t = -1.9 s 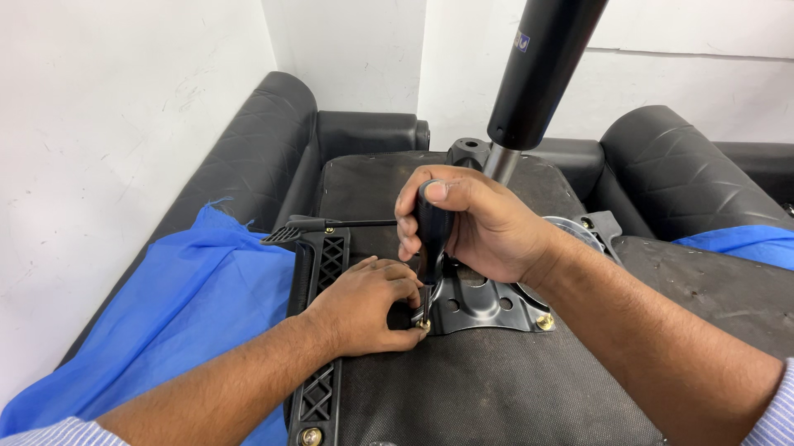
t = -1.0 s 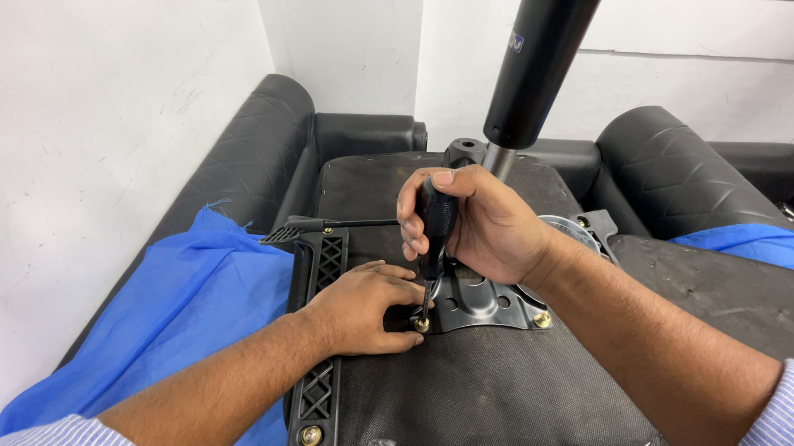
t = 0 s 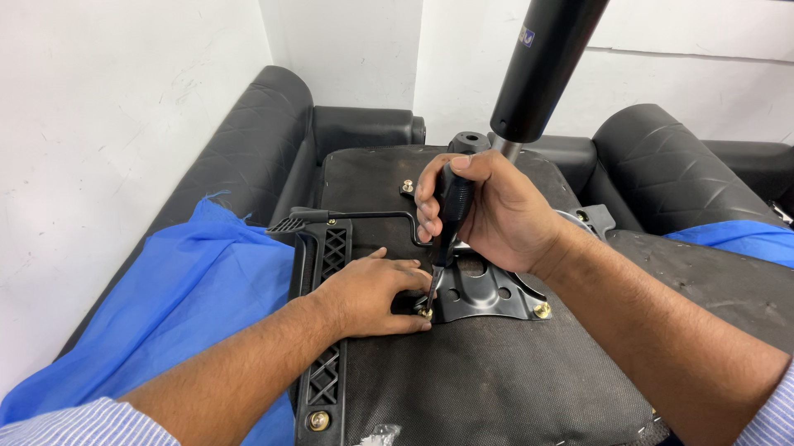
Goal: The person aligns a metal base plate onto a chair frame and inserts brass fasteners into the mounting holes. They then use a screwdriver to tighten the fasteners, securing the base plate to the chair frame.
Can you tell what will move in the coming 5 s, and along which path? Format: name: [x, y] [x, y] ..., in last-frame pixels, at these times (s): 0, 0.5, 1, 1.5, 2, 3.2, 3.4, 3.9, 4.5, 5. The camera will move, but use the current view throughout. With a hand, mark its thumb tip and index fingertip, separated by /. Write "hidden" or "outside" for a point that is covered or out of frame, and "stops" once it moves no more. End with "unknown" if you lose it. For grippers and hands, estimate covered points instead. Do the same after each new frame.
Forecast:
black-handled screwdriver: [447, 232] [453, 239] [464, 249] [459, 247] [457, 247] [453, 247] [453, 253] [465, 263] [472, 259] [457, 250]
left hand: [429, 330]/[432, 293] [426, 332]/[434, 295] [424, 334]/[430, 294] [424, 335]/[432, 294] [425, 339]/[434, 295] [366, 319]/[311, 262] [367, 317]/[314, 261] [371, 309]/[318, 252] [365, 301]/[310, 250] [371, 299]/[318, 250]
right hand: [456, 160]/[426, 199] [468, 169]/[439, 201] [492, 171]/[453, 205] [482, 169]/[453, 201] [477, 171]/[451, 203] [482, 169]/[446, 202] [482, 177]/[449, 199] [501, 191]/[445, 216] [502, 189]/[464, 210] [486, 175]/[449, 204]

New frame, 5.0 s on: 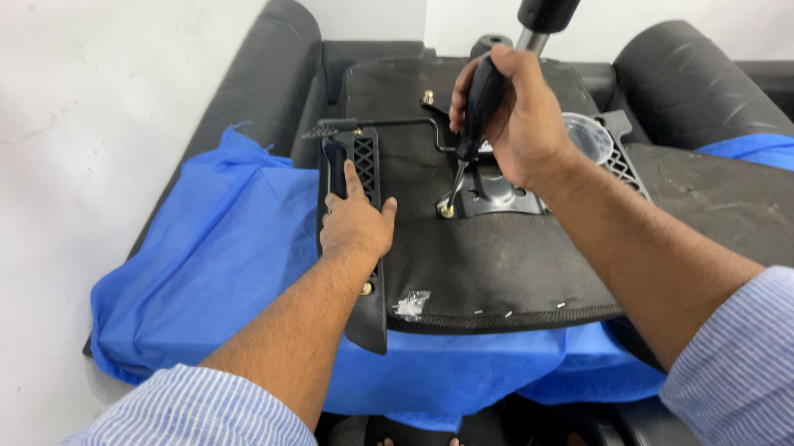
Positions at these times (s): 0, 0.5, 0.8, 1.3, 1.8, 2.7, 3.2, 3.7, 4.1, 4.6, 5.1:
black-handled screwdriver: [473, 131] [473, 137] [467, 141] [473, 141] [474, 140] [480, 144] [491, 141] [490, 142] [487, 142] stops
right hand: [499, 53]/[465, 89] [493, 63]/[463, 90] [479, 71]/[453, 96] [501, 62]/[461, 95] [493, 65]/[456, 92] [498, 74]/[469, 98] [530, 74]/[484, 90] [525, 71]/[481, 92] [513, 75]/[480, 94] [512, 71]/[465, 103] [507, 70]/[464, 95]

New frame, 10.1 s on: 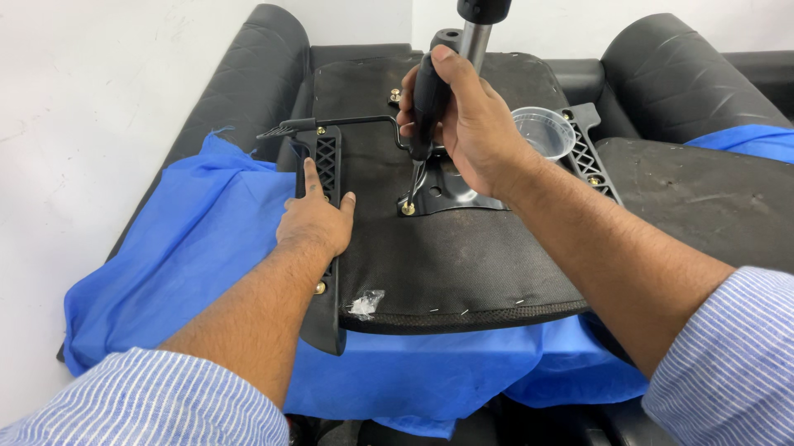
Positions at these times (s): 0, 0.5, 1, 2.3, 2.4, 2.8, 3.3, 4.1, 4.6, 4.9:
right hand: [443, 49]/[408, 93] [438, 52]/[404, 91] [442, 60]/[408, 79] [468, 57]/[418, 93] [468, 56]/[418, 94] [447, 64]/[411, 100] [458, 46]/[405, 95] [455, 54]/[414, 90] [458, 55]/[422, 95] [462, 56]/[420, 102]

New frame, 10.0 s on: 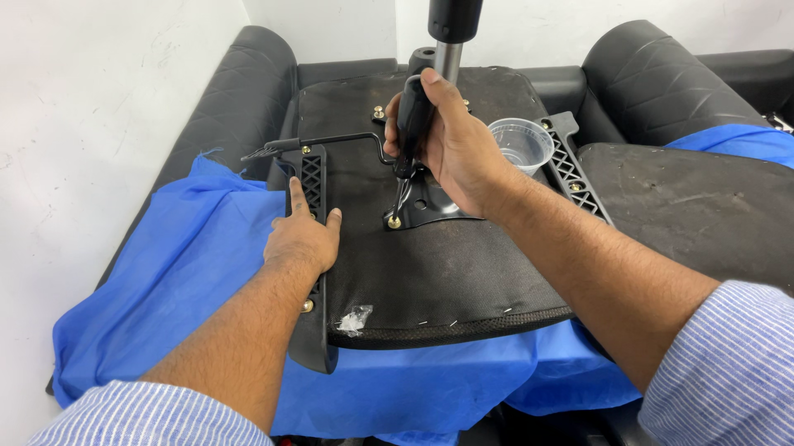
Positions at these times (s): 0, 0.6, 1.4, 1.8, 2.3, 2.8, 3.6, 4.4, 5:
black-handled screwdriver: [408, 146] [405, 147] [407, 150] [416, 147] [405, 146] [387, 144] [386, 145] [380, 138] [383, 138]
right hand: [433, 70]/[393, 118] [425, 76]/[395, 116] [425, 83]/[390, 117] [435, 80]/[402, 108] [421, 75]/[392, 111] [407, 69]/[376, 110] [408, 70]/[387, 101] [394, 57]/[363, 102] [394, 65]/[370, 108]

